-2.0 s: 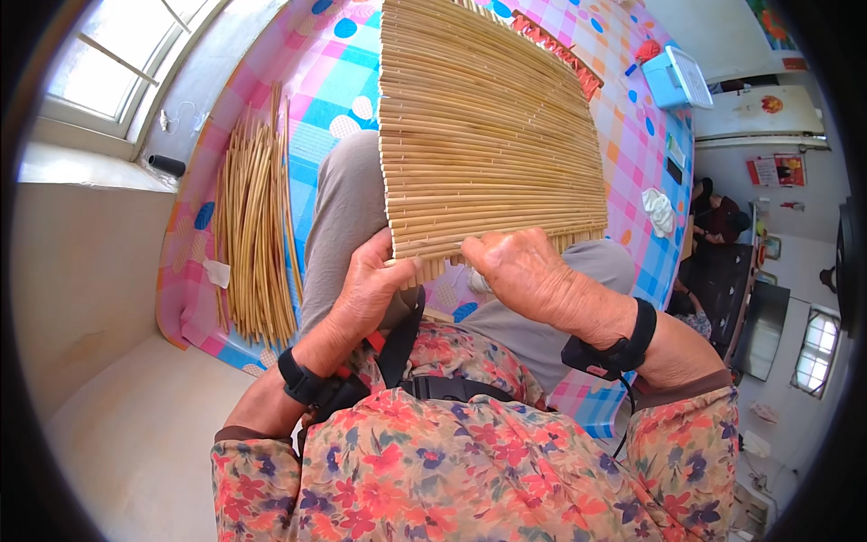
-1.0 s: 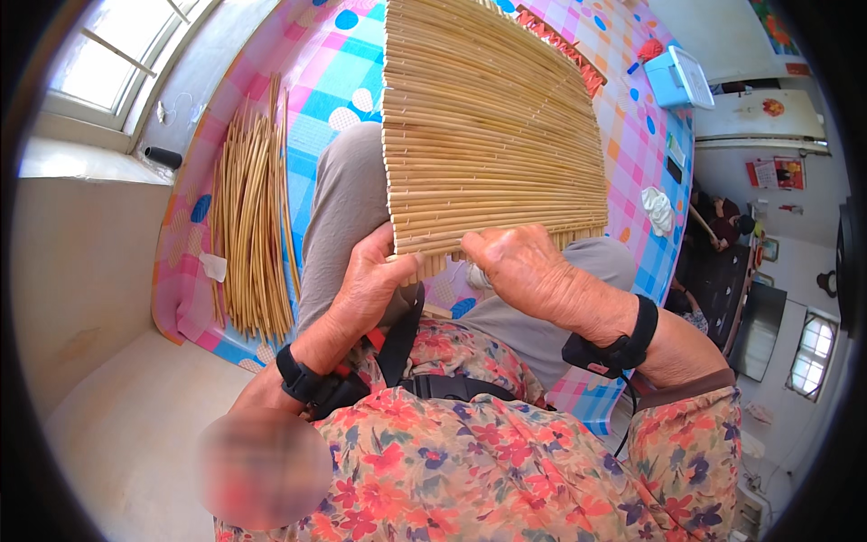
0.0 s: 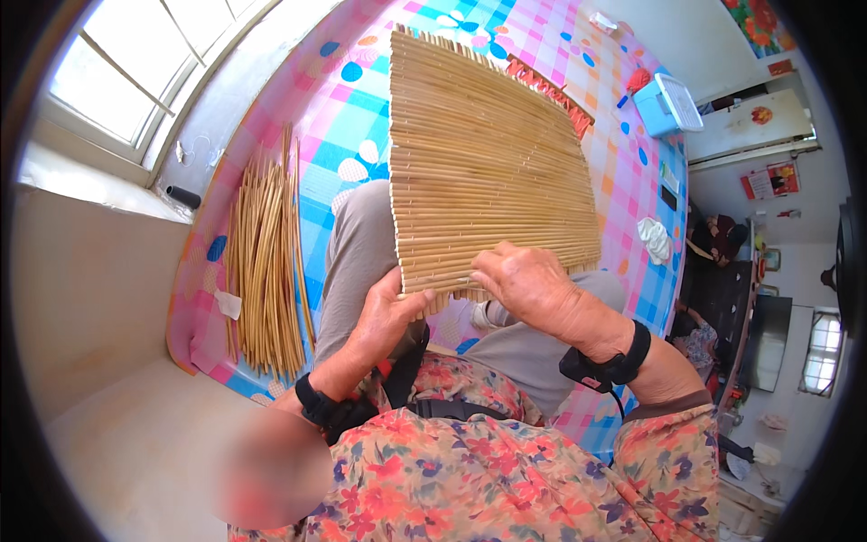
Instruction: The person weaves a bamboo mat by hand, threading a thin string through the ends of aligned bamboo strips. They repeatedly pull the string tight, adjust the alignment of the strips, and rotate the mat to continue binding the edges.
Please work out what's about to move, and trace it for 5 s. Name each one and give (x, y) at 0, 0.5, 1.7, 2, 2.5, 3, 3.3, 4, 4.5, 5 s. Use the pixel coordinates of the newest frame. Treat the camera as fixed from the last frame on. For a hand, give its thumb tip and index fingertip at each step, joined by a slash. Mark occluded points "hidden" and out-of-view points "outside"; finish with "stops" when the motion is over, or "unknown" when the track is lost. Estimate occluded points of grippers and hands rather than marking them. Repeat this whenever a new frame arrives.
woven bamboo mat: (485, 176) (561, 137) (515, 232) (511, 235) (552, 228) (585, 224) (586, 220) (619, 210) (625, 207) (632, 204)
thin white string with needle: hidden hidden hidden hidden hidden hidden (548, 347) (571, 334) (560, 341) (570, 336)
left hand: (430, 291)/(433, 269) (493, 259)/(488, 233) (465, 344)/(492, 318) (491, 340)/(513, 322) (552, 334)/(575, 320) (577, 321)/(608, 307) (578, 319)/(599, 302) (602, 305)/(640, 283) (607, 298)/(639, 280) (608, 304)/(645, 275)
right hand: (483, 274)/(486, 264) (563, 178)/(560, 165) (506, 308)/(503, 288) (499, 315)/(497, 295) (529, 333)/(533, 306) (549, 344)/(569, 319) (559, 340)/(572, 318) (582, 326)/(567, 311) (586, 317)/(572, 302) (591, 317)/(579, 311)

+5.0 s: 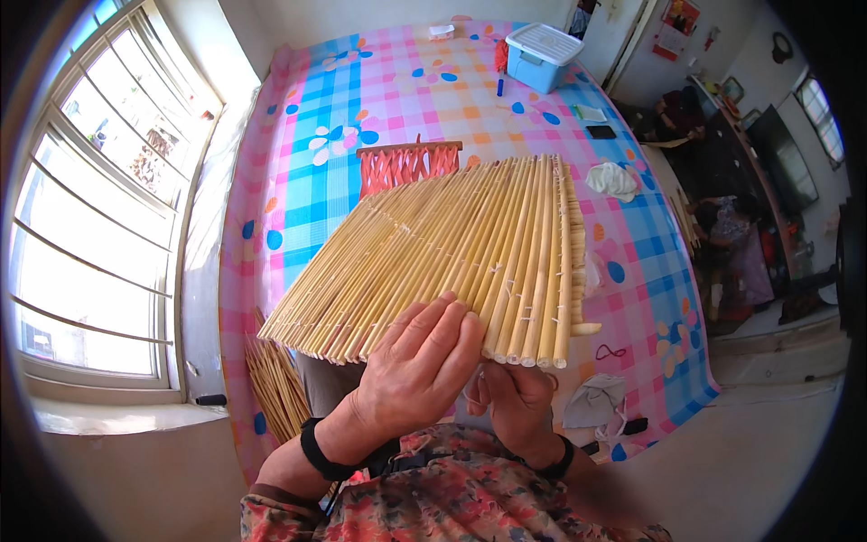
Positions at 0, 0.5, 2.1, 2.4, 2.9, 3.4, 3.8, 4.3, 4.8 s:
woven bamboo mat: (447, 251) (444, 253) (432, 266) (430, 256) (435, 264) (434, 261) (435, 248) (430, 247) (420, 252)
thin white string with needle: (470, 393) hidden hidden hidden hidden (499, 353) (500, 334) hidden hidden
right hand: (486, 365)/(469, 367) (490, 366)/(472, 370) (507, 360)/(513, 328) (488, 357)/(495, 316) (490, 356)/(491, 327) (515, 333)/(505, 311) (507, 324)/(506, 311) (501, 320)/(499, 305) (500, 328)/(493, 312)

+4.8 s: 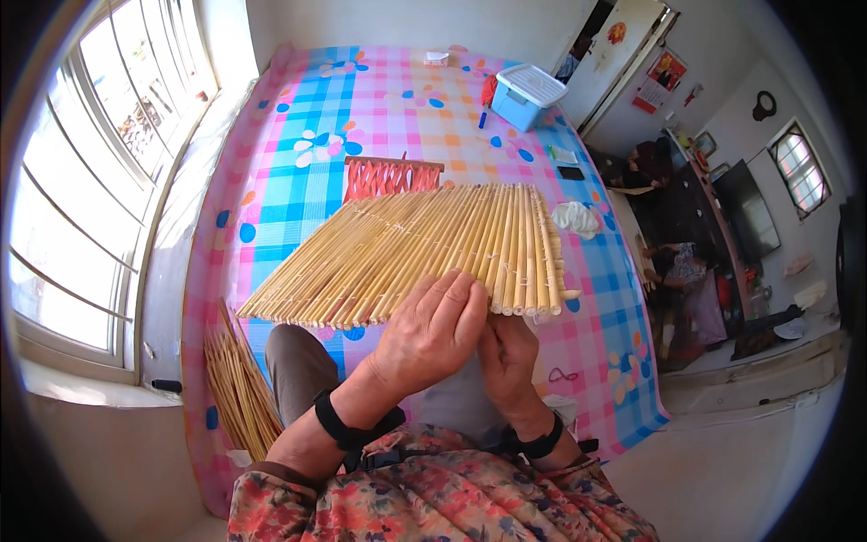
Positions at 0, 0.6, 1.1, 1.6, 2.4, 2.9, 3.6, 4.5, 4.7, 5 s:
woven bamboo mat: (417, 248) (415, 249) (410, 250) (422, 260) (429, 251) (389, 185) (370, 253) (326, 339) (325, 330) (333, 318)
thin white string with needle: hidden hidden hidden hidden hidden (494, 345) (408, 313) (428, 350) (442, 336) (424, 320)
left hand: (468, 317)/(477, 282) (470, 313)/(480, 280) (458, 316)/(468, 278) (479, 326)/(492, 297) (473, 316)/(482, 288) (431, 220)/(424, 188) (376, 315)/(371, 282) (385, 334)/(380, 316) (394, 317)/(392, 299) (396, 300)/(396, 281)
right hand: (480, 323)/(475, 309) (482, 323)/(482, 318) (474, 316)/(468, 305) (482, 345)/(482, 347) (483, 319)/(479, 305) (525, 330)/(515, 341) (463, 265)/(435, 256) (440, 321)/(426, 325) (443, 330)/(432, 338) (431, 321)/(424, 304)

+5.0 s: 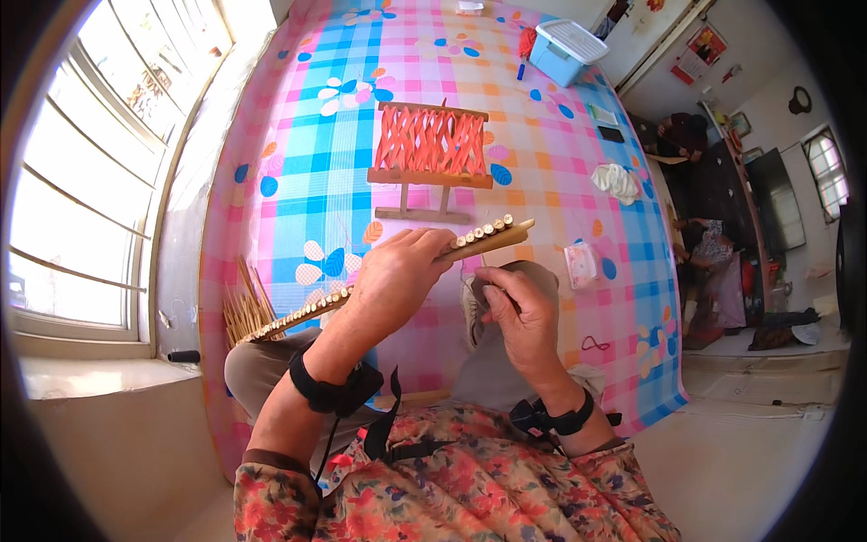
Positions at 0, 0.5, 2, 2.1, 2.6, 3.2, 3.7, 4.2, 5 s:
woven bamboo mat: (373, 285) (430, 239) (447, 227) (443, 228) (428, 280) (428, 285) (438, 280) (437, 281) (432, 286)
thin white string with needle: (477, 287) (452, 255) hidden hidden (494, 278) (515, 293) (520, 301) (520, 300) (522, 291)
left hand: (446, 264)/(447, 243) (425, 240)/(430, 212) (426, 232)/(434, 207) (430, 237)/(437, 212) (488, 272)/(496, 251) (503, 274)/(510, 255) (512, 270)/(520, 255) (510, 270)/(519, 254) (505, 281)/(517, 259)
right hand: (485, 289)/(478, 270) (456, 265)/(455, 236) (461, 251)/(457, 227) (466, 255)/(460, 234) (498, 292)/(489, 278) (522, 303)/(518, 296) (535, 291)/(534, 285) (534, 286)/(533, 280) (530, 297)/(527, 291)

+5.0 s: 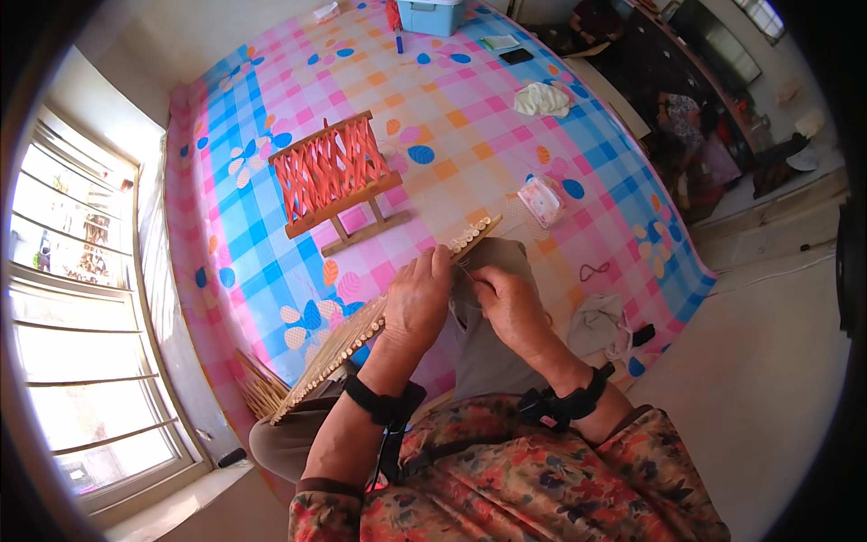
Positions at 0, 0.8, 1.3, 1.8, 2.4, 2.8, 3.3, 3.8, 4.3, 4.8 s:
woven bamboo mat: (373, 318) (385, 314) (383, 314) (388, 313) (388, 313) (402, 312) (409, 313) (407, 303) (407, 302) (377, 314)
thin white string with needle: (465, 278) (475, 284) (471, 284) (474, 321) (479, 325) hidden hidden hidden (514, 328) (498, 293)
left hand: (443, 276)/(443, 251) (453, 281)/(458, 258) (455, 281)/(455, 258) (457, 287)/(461, 260) (461, 284)/(465, 257) (470, 309)/(470, 282) (490, 324)/(485, 288) (487, 304)/(486, 275) (489, 299)/(484, 281) (450, 286)/(452, 267)
right hand: (474, 281)/(471, 274) (485, 287)/(482, 284) (480, 285)/(478, 281) (477, 271)/(476, 273) (485, 274)/(476, 283) (494, 286)/(486, 294) (510, 304)/(502, 309) (498, 287)/(490, 293) (493, 274)/(487, 276) (502, 264)/(488, 262)

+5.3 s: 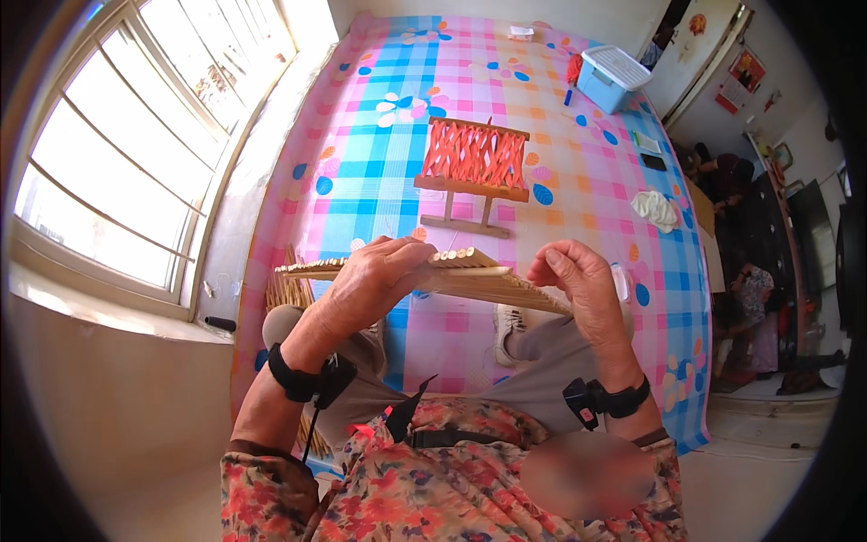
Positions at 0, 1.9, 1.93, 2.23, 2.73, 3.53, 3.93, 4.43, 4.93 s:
woven bamboo mat: (427, 278) (352, 307) (351, 308) (336, 313) (334, 300) (348, 299) (341, 301) (338, 294) (335, 288)
thin white string with needle: hidden hidden hidden (450, 260) (541, 251) (488, 244) (443, 239) (433, 238) (424, 249)
left hand: (421, 277)/(430, 255) (368, 312)/(373, 294) (368, 313)/(372, 295) (353, 335)/(359, 312) (359, 319)/(360, 293) (366, 293)/(362, 254) (361, 295)/(361, 270) (362, 301)/(364, 281) (366, 299)/(369, 286)
right hand: (548, 254)/(539, 260) (410, 264)/(407, 275) (412, 264)/(408, 275) (520, 177)/(507, 184) (622, 164)/(615, 168) (406, 245)/(404, 245) (432, 203)/(429, 206) (432, 171)/(423, 179) (414, 162)/(405, 169)

